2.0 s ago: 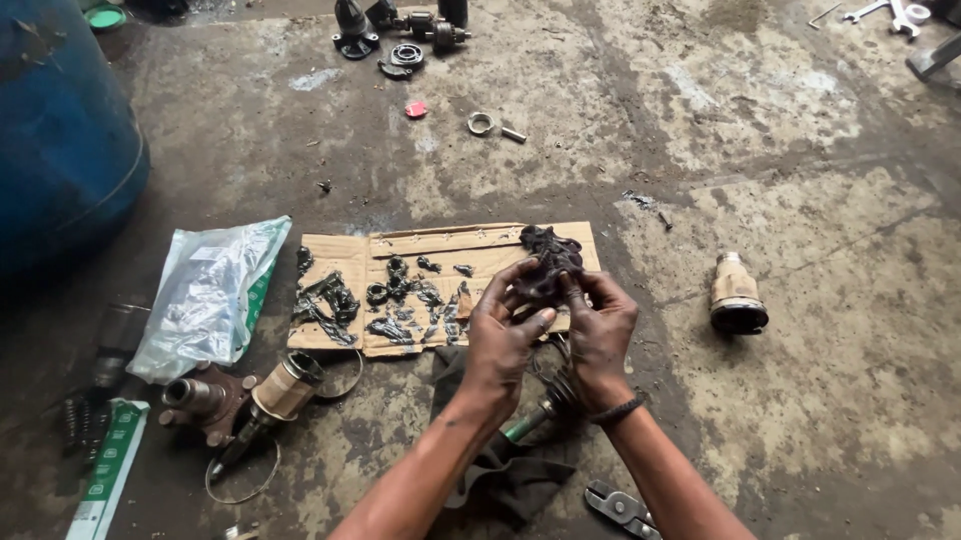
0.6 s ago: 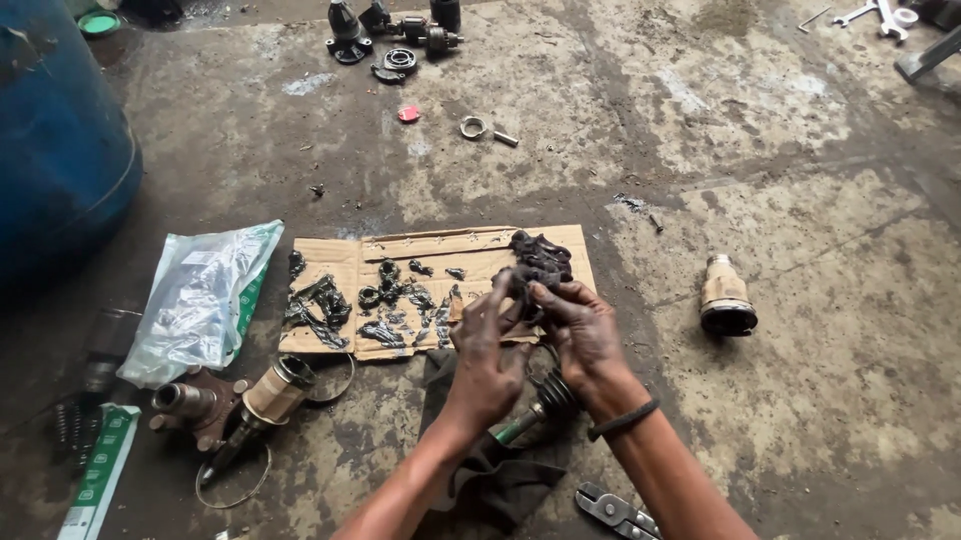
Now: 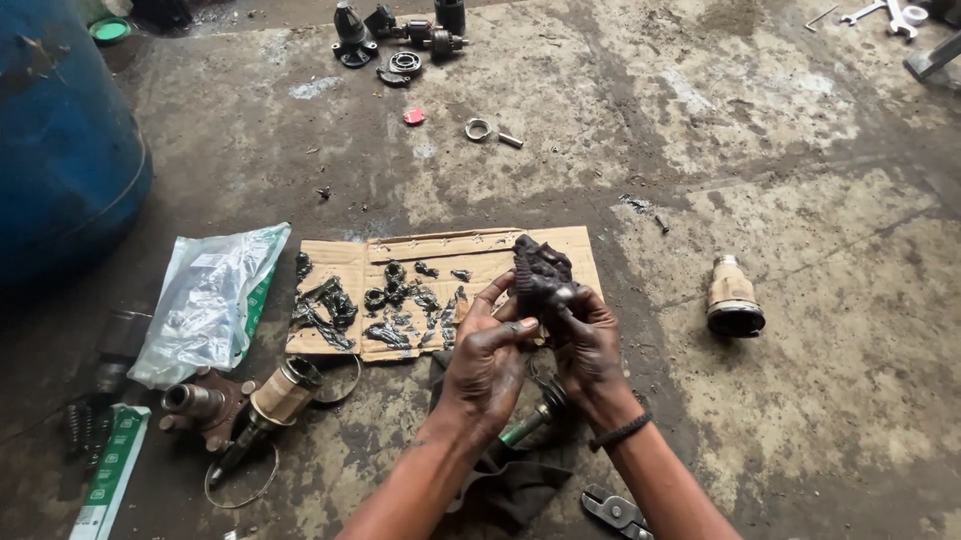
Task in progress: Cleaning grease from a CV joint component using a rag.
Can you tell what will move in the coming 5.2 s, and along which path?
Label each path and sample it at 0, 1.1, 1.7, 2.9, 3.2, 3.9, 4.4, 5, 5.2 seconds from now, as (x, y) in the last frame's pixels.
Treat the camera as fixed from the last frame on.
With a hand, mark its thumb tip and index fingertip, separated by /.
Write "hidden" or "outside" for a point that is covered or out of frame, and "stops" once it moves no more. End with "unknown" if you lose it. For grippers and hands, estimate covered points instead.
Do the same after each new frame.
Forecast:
dark purple greasy rag: (541, 282) (512, 294) (540, 292) (480, 475) stops
olive gray cloth: (514, 480) (514, 480) (514, 480) (474, 457) (476, 468) outside outside outside outside
small metal roller ring: hidden (575, 305) (562, 288) (550, 284) (543, 310) (514, 353) (529, 280) hidden hidden
left hand: (526, 326)/(514, 274) (484, 311)/(461, 261) (542, 300)/(519, 249) (475, 389)/(447, 397) (460, 442)/(458, 427) (419, 457)/(430, 385) (408, 447)/(443, 448) (400, 403)/(420, 381) (396, 408)/(425, 405)
right hand: (555, 303)/(561, 295) (569, 325)/(566, 284) (569, 302)/(566, 284) (564, 299)/(553, 286) (560, 323)/(549, 317) (522, 354)/(505, 358) (532, 281)/(518, 287) (438, 479)/(429, 400) (477, 414)/(481, 395)

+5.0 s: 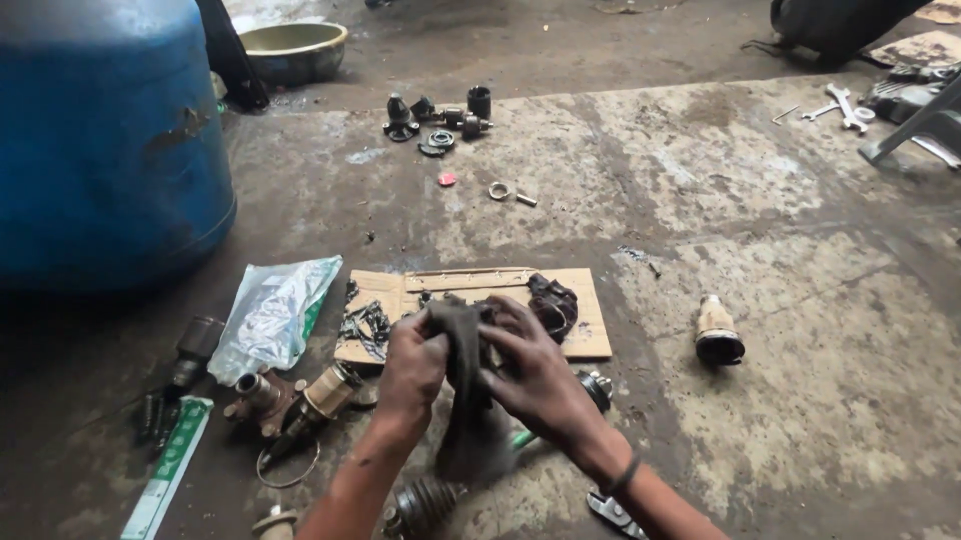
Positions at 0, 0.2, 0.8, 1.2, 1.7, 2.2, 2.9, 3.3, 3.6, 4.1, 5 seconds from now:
olive gray cloth: (467, 378) (458, 370) (468, 302) (452, 194) (413, 104) (436, 7) (413, 36) (417, 47) (428, 68) (455, 151) (436, 4)
left hand: (452, 335)/(466, 321) (453, 330)/(472, 329) (447, 286)/(481, 258) (444, 130)/(463, 116) (417, 101)/(438, 100) (444, 38)/(465, 40) (423, 53)/outside (427, 42)/(442, 25) (436, 56)/(446, 34) (443, 105)/(458, 90) (434, 46)/(460, 29)
right hand: (480, 380)/(475, 324) (504, 354)/(505, 349) (523, 230)/(524, 179) (496, 134)/(470, 138) (474, 96)/(451, 87) outside/(435, 12) (494, 33)/(470, 7) (476, 26)/(443, 31) (494, 63)/(472, 51) (485, 92)/(461, 93) (464, 37)/(438, 31)

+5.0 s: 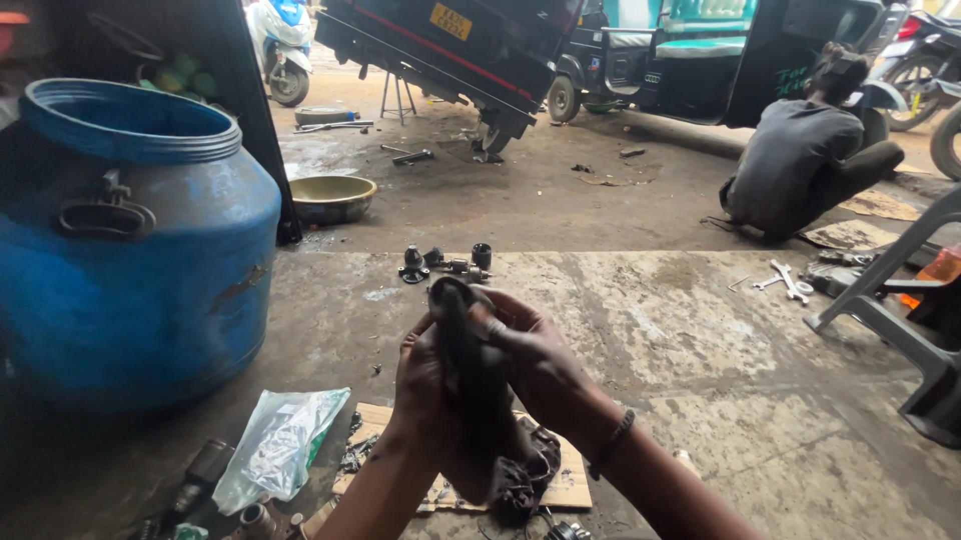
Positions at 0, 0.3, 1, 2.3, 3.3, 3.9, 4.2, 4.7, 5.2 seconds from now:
olive gray cloth: (476, 387) (490, 393) (485, 371) (508, 318) (507, 363) (495, 339) (488, 349) (493, 333) (472, 331)
left hand: (458, 312)/(476, 302) (478, 323)/(486, 308) (469, 311)/(473, 302) (507, 251)/(514, 254) (502, 292)/(509, 270) (474, 257)/(476, 297) (477, 273)/(478, 270) (473, 275)/(477, 278) (483, 273)/(478, 258)
right hand: (480, 313)/(461, 297) (493, 297)/(479, 293) (511, 307)/(509, 292) (530, 241)/(519, 247) (513, 268)/(507, 270) (503, 288)/(489, 260) (509, 283)/(493, 255) (510, 280)/(500, 279) (498, 282)/(487, 259)

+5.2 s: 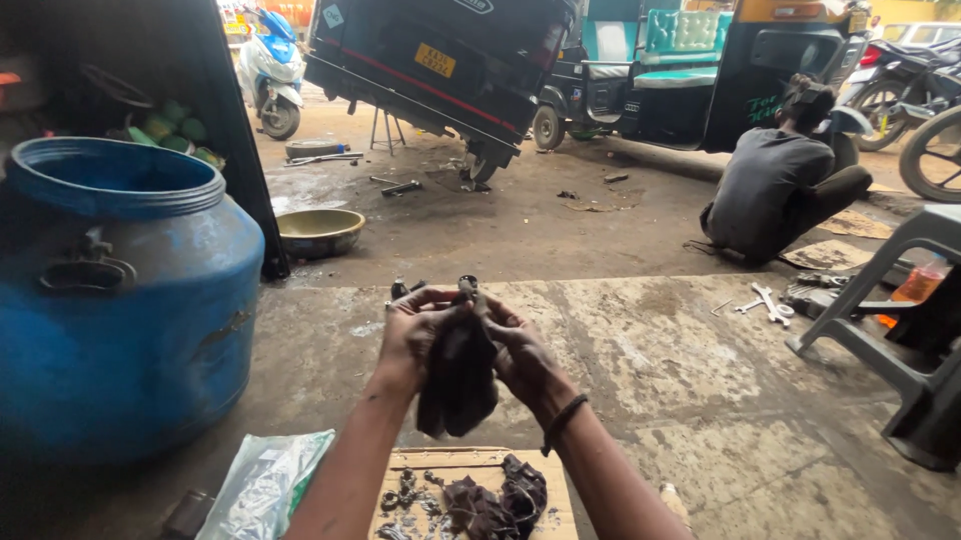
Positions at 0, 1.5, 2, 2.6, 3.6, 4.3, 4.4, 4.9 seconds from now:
olive gray cloth: (459, 369) (491, 370) (483, 369) (509, 367) (478, 349) (485, 351) (490, 350) (491, 321)
left hand: (469, 310)/(464, 295) (475, 316)/(475, 297) (473, 316)/(485, 298) (500, 333)/(491, 309) (464, 287)/(460, 293) (459, 303)/(466, 283) (462, 298)/(466, 292) (466, 312)/(474, 287)
right hand: (485, 319)/(474, 295) (513, 303)/(498, 303) (485, 315)/(478, 306) (510, 296)/(500, 302) (487, 302)/(474, 286) (486, 299)/(482, 268) (486, 301)/(481, 267) (488, 301)/(478, 293)

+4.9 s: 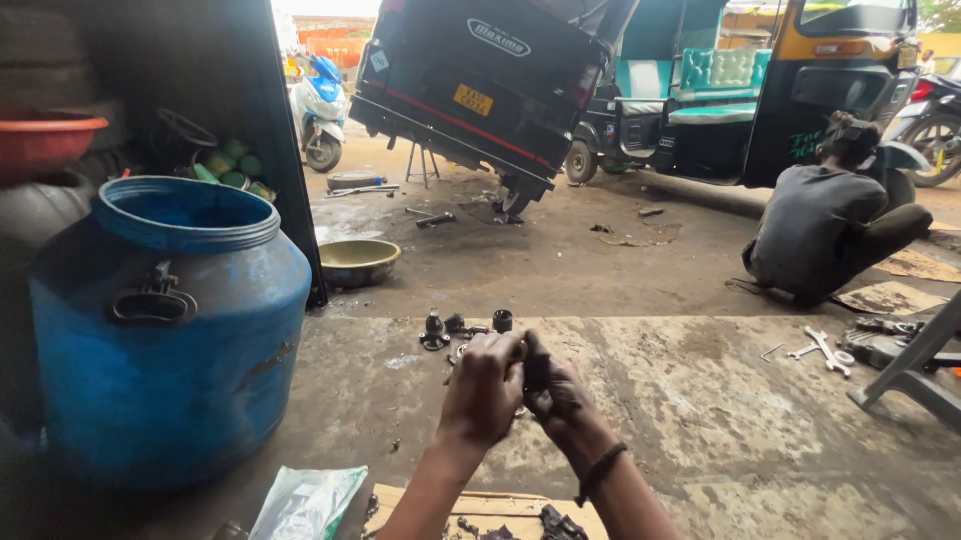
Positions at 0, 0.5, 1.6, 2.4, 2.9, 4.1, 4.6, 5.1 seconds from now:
olive gray cloth: (535, 372) (456, 442) (527, 424) (557, 390) (558, 366) (555, 410) (523, 422) (527, 420)
left hand: (512, 365)/(520, 340) (499, 359)/(491, 355) (488, 344)/(483, 340) (568, 383)/(548, 362) (575, 403)/(566, 388) (501, 379)/(505, 360) (505, 371)/(499, 351) (489, 361)/(495, 369)
right hand: (531, 350)/(519, 341) (511, 359)/(488, 362) (539, 371)/(510, 375) (540, 387)/(539, 367) unknown

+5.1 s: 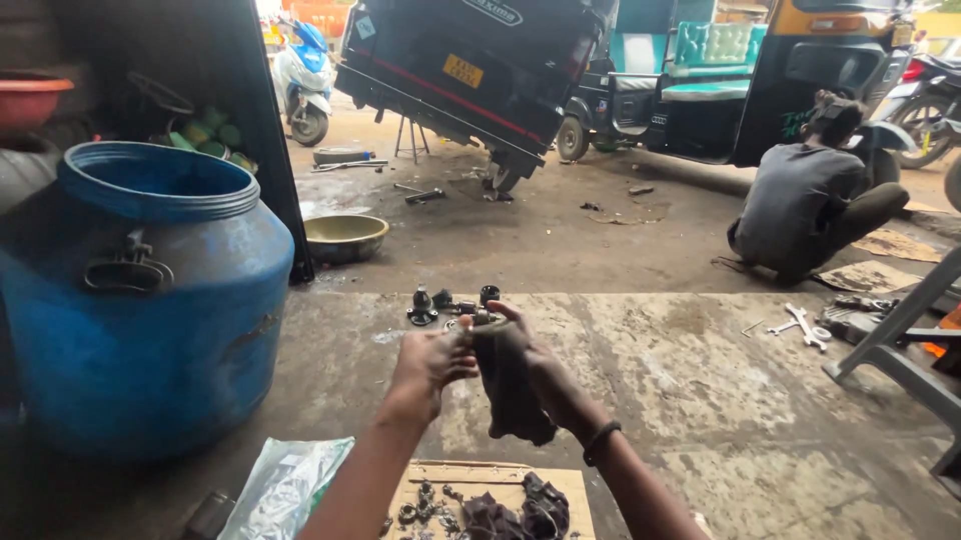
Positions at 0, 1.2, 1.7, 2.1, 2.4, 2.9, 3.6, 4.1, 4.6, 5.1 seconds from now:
olive gray cloth: (509, 382) (503, 389) (492, 392) (483, 400) (536, 414) (594, 440) outside outside outside outside
left hand: (471, 325)/(477, 333) (505, 350)/(506, 304) (486, 345)/(497, 327) (469, 340)/(477, 319) (526, 354)/(535, 325) (576, 400)/(577, 389) outside outside outside outside
right hand: (511, 338)/(494, 307) (517, 317)/(502, 323) (498, 337)/(489, 325) (500, 361)/(485, 349) (546, 330)/(537, 328) (588, 379)/(582, 382) outside outside outside outside

